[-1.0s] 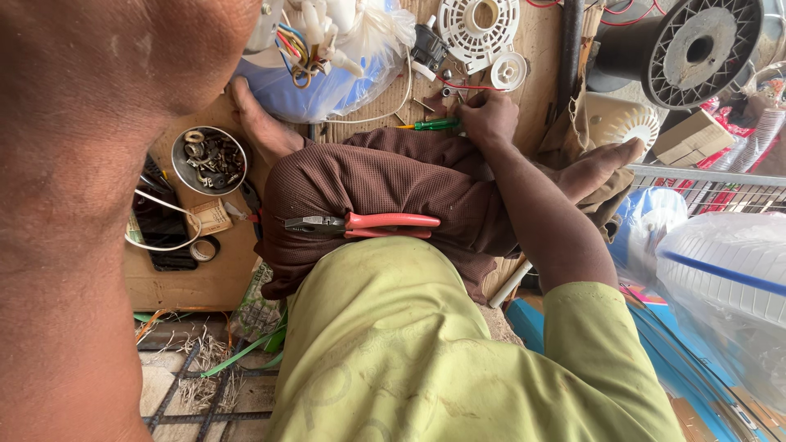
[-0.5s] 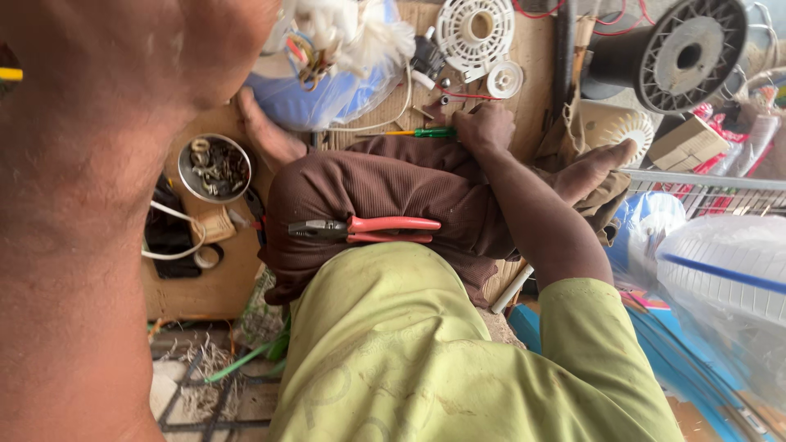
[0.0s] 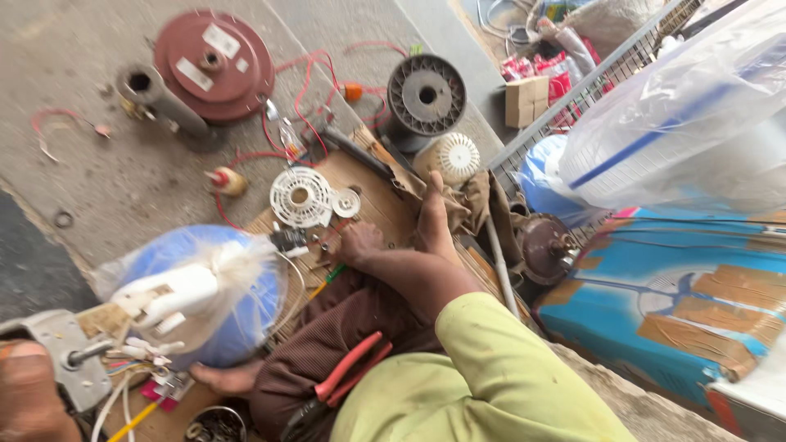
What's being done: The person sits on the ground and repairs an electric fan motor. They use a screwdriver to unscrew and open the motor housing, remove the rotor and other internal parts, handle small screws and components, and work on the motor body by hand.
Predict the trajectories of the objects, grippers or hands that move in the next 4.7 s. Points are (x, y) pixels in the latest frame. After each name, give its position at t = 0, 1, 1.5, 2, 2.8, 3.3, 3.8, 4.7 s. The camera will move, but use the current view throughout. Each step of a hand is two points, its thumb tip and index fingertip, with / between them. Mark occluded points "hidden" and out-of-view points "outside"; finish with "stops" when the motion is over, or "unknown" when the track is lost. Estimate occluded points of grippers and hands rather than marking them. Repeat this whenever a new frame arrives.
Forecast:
metal fan motor with shaft: hidden (31, 339) (31, 339) (35, 339) (76, 341) (71, 340) (65, 340) (69, 315)
small metal nut: hidden (338, 223) (344, 219) (364, 225) hidden hidden hidden hidden
right hand: (319, 258)/(345, 239) (334, 218)/(318, 208) (338, 213)/(325, 205) (339, 209)/(336, 211) (340, 217)/(339, 209) (301, 256)/(295, 253) (300, 268)/(300, 264) (288, 281)/(285, 266)

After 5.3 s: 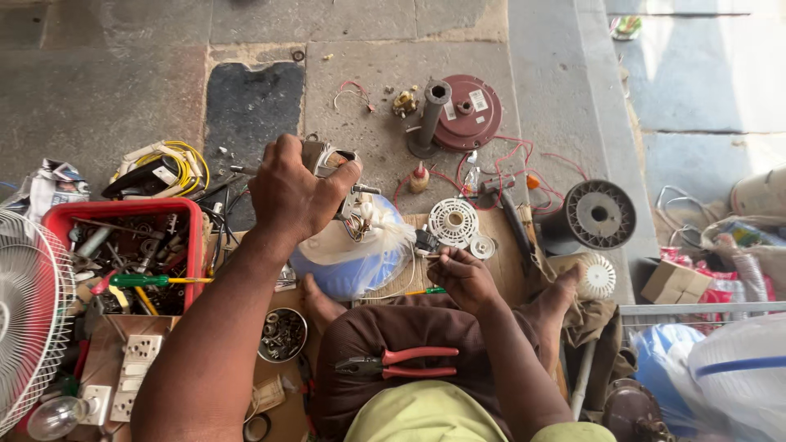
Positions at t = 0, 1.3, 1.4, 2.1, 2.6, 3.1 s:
metal fan motor with shaft: (322, 172) (335, 167) (335, 168) (334, 163) (349, 154) (352, 150)
long thin metal screw: (431, 255) (411, 214) (392, 208) (350, 197) hidden hidden
left hand: (351, 166)/(305, 153) (368, 160)/(313, 140) (368, 160)/(313, 140) (371, 160)/(313, 130) (386, 149)/(319, 123) (389, 147)/(318, 116)
right hand: (433, 240)/(430, 235) (433, 228)/(426, 219) (418, 226)/(410, 212) (366, 203)/(361, 194) (375, 184)/(376, 181) (357, 178)/(363, 177)

